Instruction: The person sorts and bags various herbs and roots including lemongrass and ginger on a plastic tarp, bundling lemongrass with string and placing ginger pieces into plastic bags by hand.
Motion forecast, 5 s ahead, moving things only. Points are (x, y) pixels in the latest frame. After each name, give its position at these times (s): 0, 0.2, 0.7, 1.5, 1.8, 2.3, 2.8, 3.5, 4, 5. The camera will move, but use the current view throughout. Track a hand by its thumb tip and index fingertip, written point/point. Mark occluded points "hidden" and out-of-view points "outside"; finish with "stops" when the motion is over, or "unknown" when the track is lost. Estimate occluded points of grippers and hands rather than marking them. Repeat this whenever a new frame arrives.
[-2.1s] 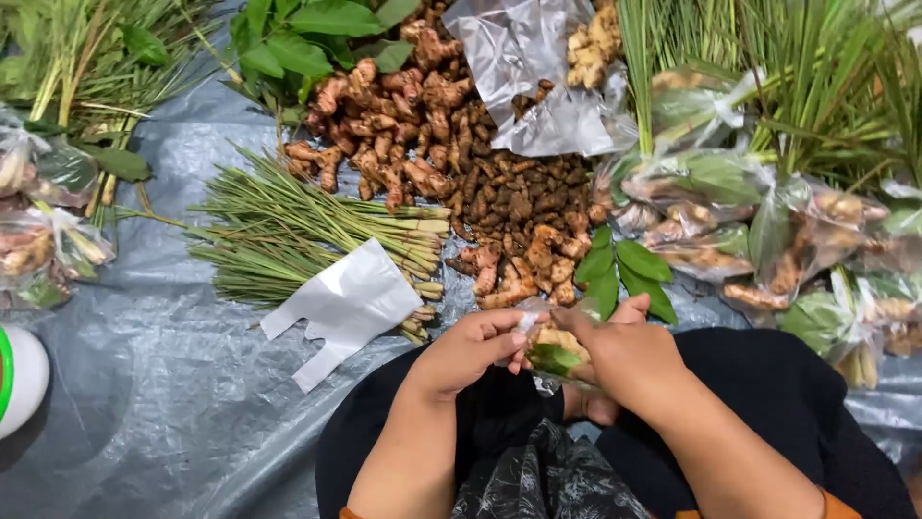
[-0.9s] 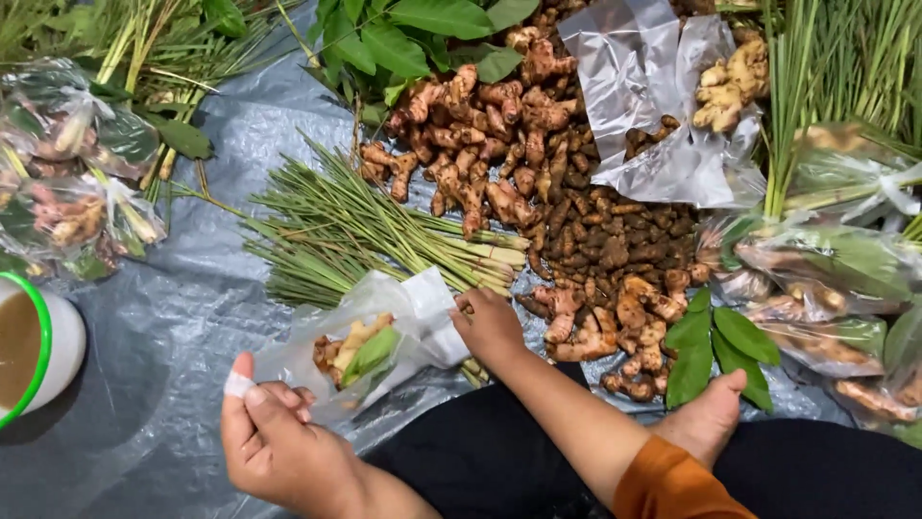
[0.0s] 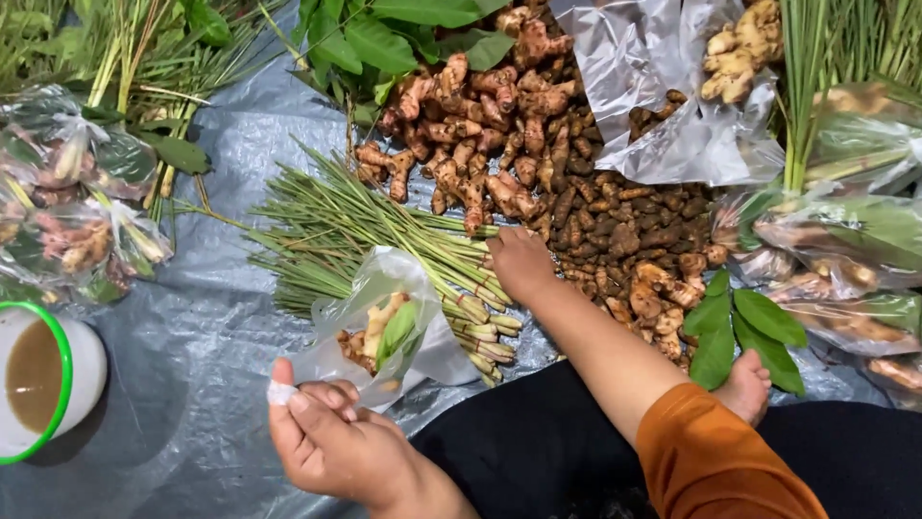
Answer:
clear bag of ginger and leaves: (377, 334) (379, 336) (363, 333) (594, 401) (769, 456) (732, 439) (729, 438) (818, 473) (875, 518) (815, 495)
small bunch of lemongrass stalks: hidden hidden (434, 243) outside outside (845, 354) (831, 337) outside outside outside
left hand: (292, 398)/(281, 362) (287, 401)/(277, 366) (284, 398)/(273, 364) (534, 391)/(541, 359) (707, 418)/(737, 394) (730, 424)/(756, 395) (747, 431)/(765, 421) (736, 421)/(745, 419) (848, 492)/(869, 473) (831, 464)/(829, 440)
right hand: (491, 262)/(494, 244) (481, 262)/(497, 241) (492, 264)/(504, 256) (834, 433)/(829, 390) outside (700, 393)/(711, 394) (698, 404)/(700, 389) (914, 482)/(911, 472) (902, 477)/(905, 493) (836, 453)/(827, 417)

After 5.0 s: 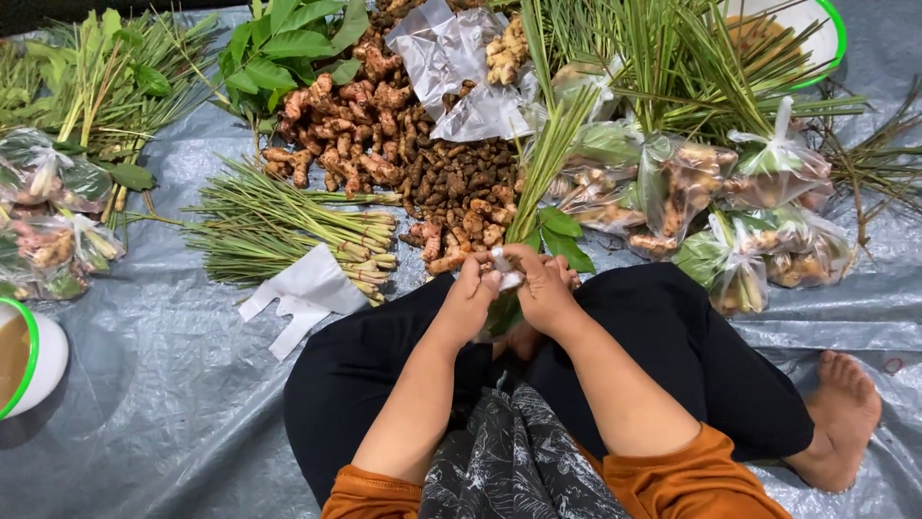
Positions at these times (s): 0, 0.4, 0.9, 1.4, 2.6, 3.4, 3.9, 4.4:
clear bag of ginger and leaves: (503, 303) (507, 300) (510, 304) (512, 302) (505, 296) (518, 298) (533, 306) (544, 285)
small bunch of lemongrass stalks: (547, 161) (557, 168) (562, 171) (548, 171) (519, 173) (494, 174) (446, 185) (409, 186)
left hand: (495, 271)/(500, 262) (501, 267)/(502, 272) (508, 282)/(510, 284) (499, 281)/(496, 271) (471, 267)/(449, 282) (493, 267)/(465, 289) (513, 284)/(476, 245) (514, 261)/(504, 267)
right hand: (519, 278)/(502, 250) (522, 283)/(511, 260) (520, 265)/(519, 268) (509, 278)/(515, 275) (537, 265)/(537, 272) (526, 266)/(528, 263) (530, 259)/(521, 252) (527, 217)/(523, 217)

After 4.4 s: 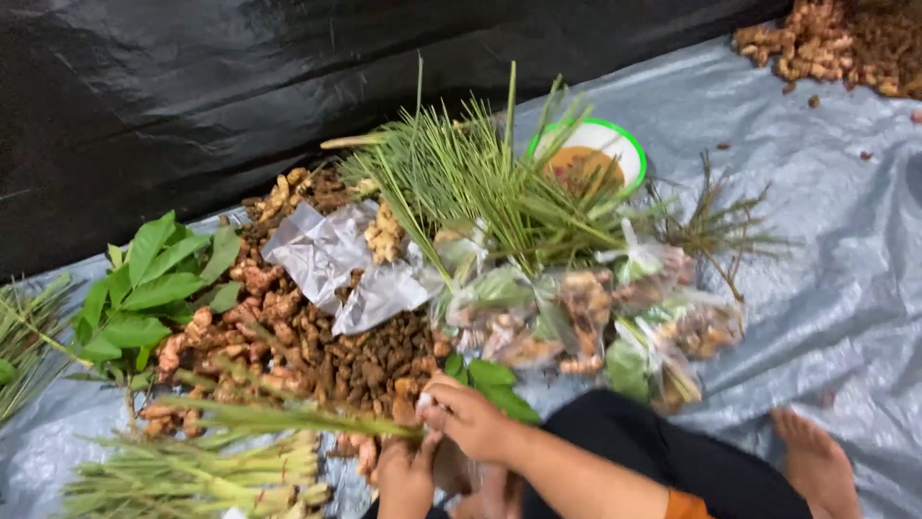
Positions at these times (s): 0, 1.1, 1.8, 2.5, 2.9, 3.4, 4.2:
clear bag of ginger and leaves: (468, 469) (632, 336) (536, 371) (532, 404) (580, 314) (570, 272) (554, 311)
small bunch of lemongrass stalks: (295, 418) (497, 279) (380, 322) (370, 351) (429, 260) (487, 272) hidden
knotted bag of roots and lemongrass: (648, 271) (648, 271) (648, 271) (632, 293) (661, 280) (637, 289) (617, 286)
left hand: (432, 442)/(425, 449) (419, 455)/(420, 444) (501, 458)/(467, 401) (493, 403)/(497, 398) (544, 316)/(547, 309) (561, 281)/(548, 288) (419, 509)/(423, 503)
right hand: (427, 421)/(423, 420) (618, 301)/(614, 309) (546, 334)/(533, 329) (610, 271)/(623, 257) (706, 254)/(695, 259) (611, 266)/(613, 264) (558, 344)/(565, 312)

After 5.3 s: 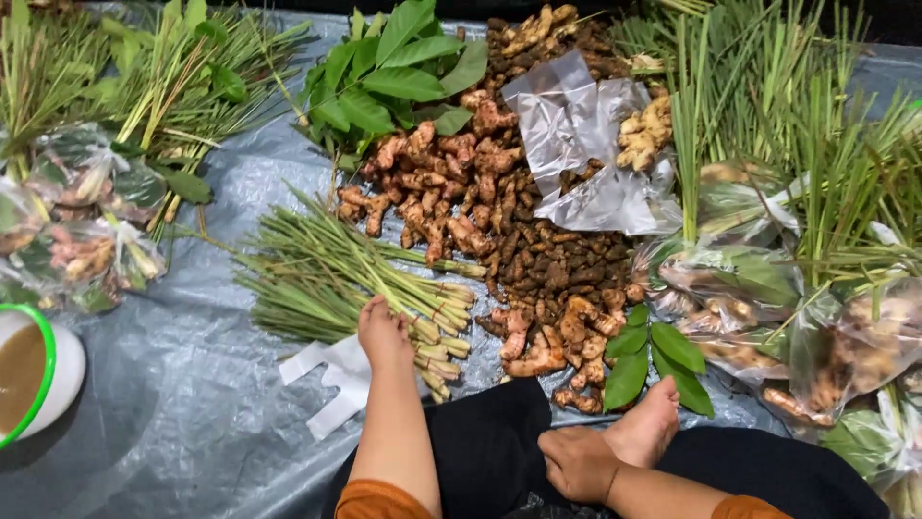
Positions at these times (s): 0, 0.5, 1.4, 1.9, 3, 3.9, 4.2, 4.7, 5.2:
empty translucent plastic bag: (339, 375) (339, 375) (362, 359) (364, 360) (385, 355) (490, 390) (477, 377) (400, 514) outside
empty translucent plastic bag: hidden hidden hidden hidden hidden hidden hidden (574, 367) (463, 333)
left hand: (380, 304)/(379, 298) (385, 305)/(383, 299) (407, 328)/(363, 335) (369, 337)/(364, 344) (396, 339)/(386, 346) (488, 410)/(474, 399) (505, 430)/(487, 421) (328, 496)/(343, 489) (364, 518)/(372, 501)
right hand: (548, 461)/(549, 452) (532, 426)/(534, 428) (495, 463)/(495, 457) (498, 464)/(503, 460) (498, 446)/(500, 440) (563, 399)/(549, 370) (539, 384)/(538, 390) (664, 343)/(648, 336) (497, 379)/(489, 335)

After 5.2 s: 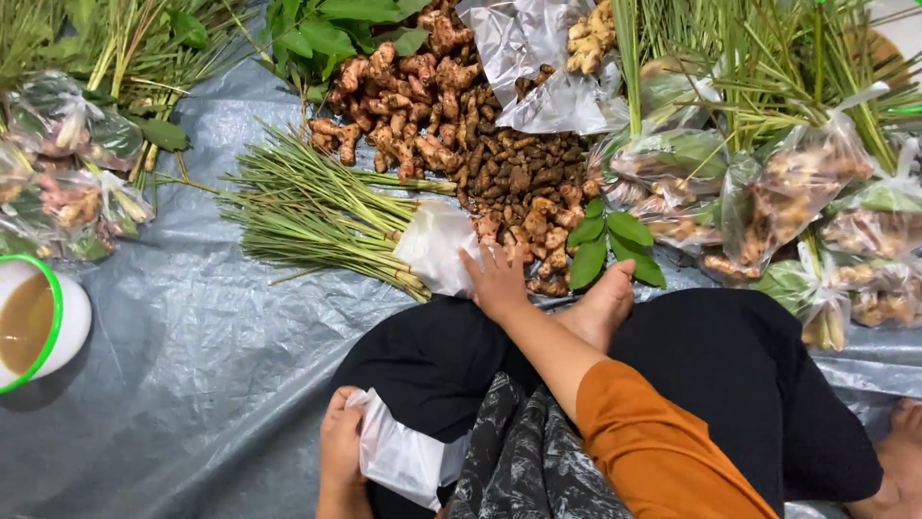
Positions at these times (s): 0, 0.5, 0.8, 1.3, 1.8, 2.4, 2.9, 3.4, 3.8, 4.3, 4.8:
empty translucent plastic bag: (408, 456) (411, 445) (398, 433) (488, 395) (555, 322) (554, 306) (566, 324) (552, 288) (548, 293) (554, 307) (574, 323)
empty translucent plastic bag: (436, 248) (425, 192) (344, 272) (361, 298) stops
left hand: (357, 413)/(364, 399) (365, 413)/(370, 399) (360, 407)/(362, 393) (458, 346)/(463, 333) (467, 295)/(483, 311) (542, 319)/(534, 315) (564, 325)/(564, 342) (533, 322)/(510, 311) (514, 320)/(510, 304) (513, 312)/(511, 308) (525, 322)/(526, 320)
right hand: (473, 291)/(462, 249) (465, 222)/(451, 209) (381, 283)/(361, 269) (489, 367)/(468, 317) (694, 290)/(637, 301) (586, 307)/(597, 309) (575, 321)/(593, 305) (601, 307)/(602, 272) (610, 294)/(600, 275) (576, 325)/(581, 309) (613, 300)/(601, 295)

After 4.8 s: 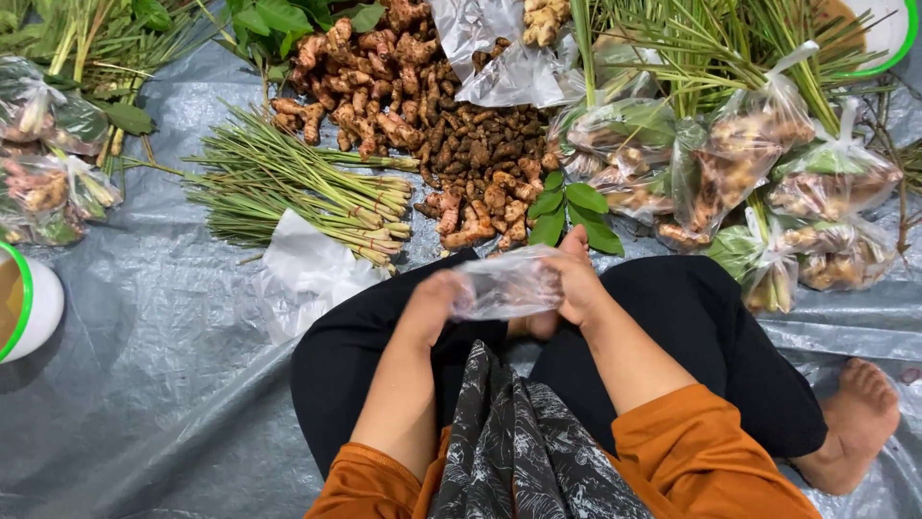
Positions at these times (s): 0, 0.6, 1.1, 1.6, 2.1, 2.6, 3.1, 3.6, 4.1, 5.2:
empty translucent plastic bag: (506, 284) (477, 284) (480, 281) (487, 272) (487, 259) (313, 173) (349, 157) (354, 156) (358, 162) (360, 169)
sprig of green leaves: (571, 213) (571, 213) (571, 213) (571, 213) (571, 213) (571, 213) (571, 213) (571, 213) (571, 213) (600, 198)
left hand: (458, 284)/(460, 283) (433, 269)/(437, 272) (442, 269)/(440, 276) (441, 266)/(433, 256) (446, 264)/(460, 251) (344, 206)/(332, 191) (364, 191)/(353, 174) (367, 192)/(356, 171) (370, 198)/(354, 177) (372, 205)/(359, 183)
right hand: (541, 260)/(531, 258) (508, 289)/(513, 269) (527, 276)/(519, 272) (526, 269)/(520, 250) (529, 252)/(515, 237) (516, 291)/(506, 282) (463, 339)/(473, 339) (460, 336)/(455, 299) (549, 278)/(560, 275) (585, 219)/(599, 209)

